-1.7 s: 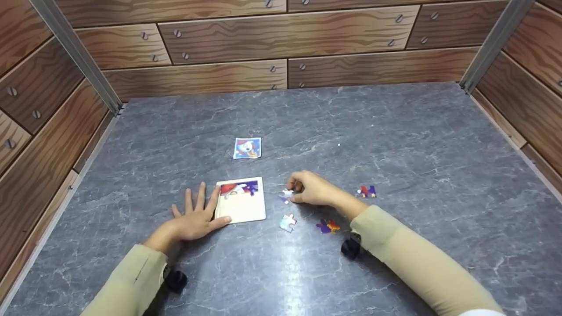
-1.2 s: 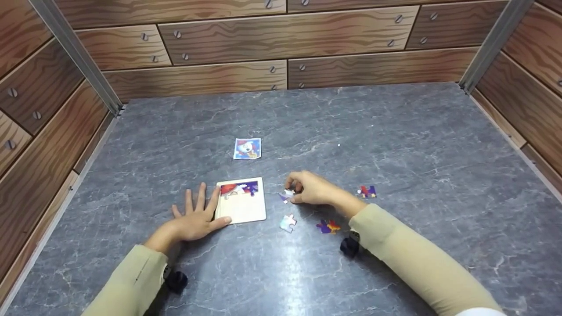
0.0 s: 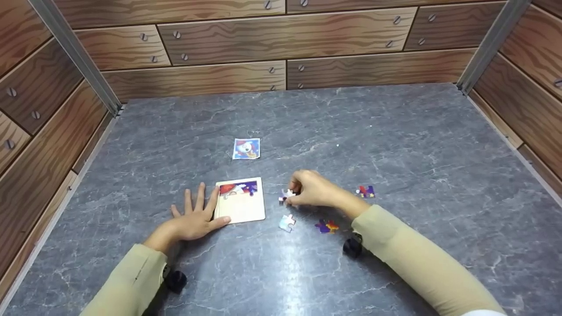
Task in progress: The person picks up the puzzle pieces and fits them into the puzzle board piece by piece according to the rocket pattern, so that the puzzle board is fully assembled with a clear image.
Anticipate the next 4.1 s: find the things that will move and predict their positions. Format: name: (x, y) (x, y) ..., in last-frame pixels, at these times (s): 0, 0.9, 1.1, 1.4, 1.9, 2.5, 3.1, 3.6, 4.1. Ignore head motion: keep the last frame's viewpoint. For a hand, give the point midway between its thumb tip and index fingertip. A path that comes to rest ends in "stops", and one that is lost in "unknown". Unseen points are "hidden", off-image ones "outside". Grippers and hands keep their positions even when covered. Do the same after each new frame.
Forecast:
white and purple puzzle piece: (287, 195) (256, 195) (245, 195) (235, 195) (232, 198) (226, 201) stops
right hand: (297, 200) (266, 200) (258, 201) (249, 201) (246, 204) (241, 205) (238, 204) (235, 206) (243, 199)

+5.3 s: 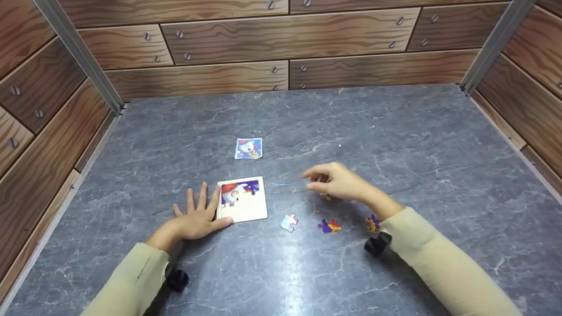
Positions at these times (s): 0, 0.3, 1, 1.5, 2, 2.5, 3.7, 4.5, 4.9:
white, black and orange puzzle piece: (324, 190) (324, 190) (324, 190) (324, 192) (324, 190) (314, 186) (261, 185) (241, 196) (241, 200)
right hand: (312, 186) (326, 187) (334, 194) (335, 197) (336, 195) (325, 192) (275, 192) (256, 202) (254, 204)

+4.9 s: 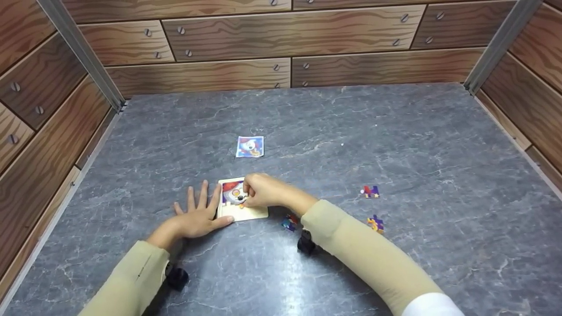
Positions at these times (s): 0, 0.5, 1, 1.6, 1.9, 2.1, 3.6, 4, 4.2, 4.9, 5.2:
right hand: (255, 202) (252, 201) (251, 207) (265, 200) (279, 199) (292, 198) (378, 189) (378, 197) (379, 197) (380, 198) (383, 200)

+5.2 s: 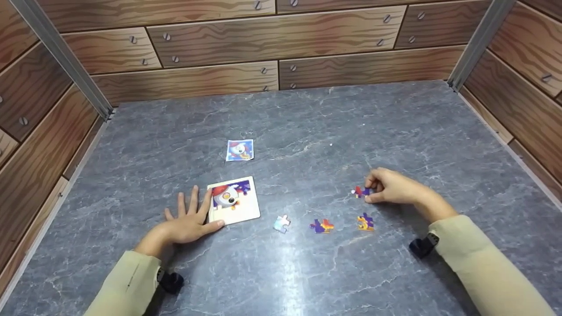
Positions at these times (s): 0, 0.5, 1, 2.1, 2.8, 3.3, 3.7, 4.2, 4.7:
red and purple puzzle piece: (361, 192) (358, 187) (343, 185) (286, 191) (254, 193) (246, 193) stops
right hand: (372, 198) (369, 195) (355, 193) (300, 197) (270, 198) (261, 200) (259, 201) (258, 200) (255, 204)

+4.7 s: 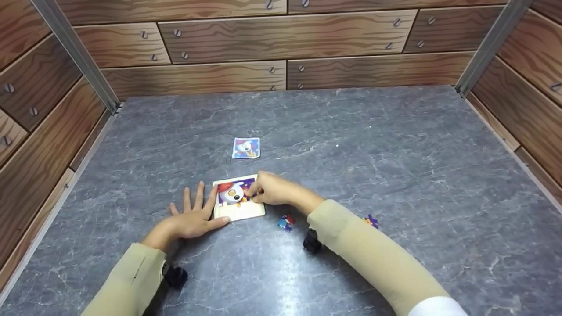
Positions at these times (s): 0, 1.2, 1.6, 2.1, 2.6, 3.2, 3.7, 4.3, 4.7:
blue and red puzzle piece: (286, 223) (286, 223) (287, 223) (284, 222) (283, 223) (284, 221) (279, 213) (262, 203) (242, 202)
right hand: (260, 202) (289, 208) (303, 223) (296, 227) (296, 229) (296, 225) (290, 218) (274, 209) (256, 206)

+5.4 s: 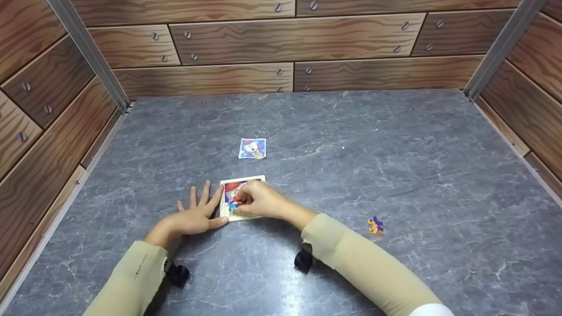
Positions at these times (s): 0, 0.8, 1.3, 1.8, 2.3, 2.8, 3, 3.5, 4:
right hand: (248, 211) (247, 213) (246, 211) (240, 210) (239, 213) (241, 213) (244, 208) (270, 199) (305, 201)

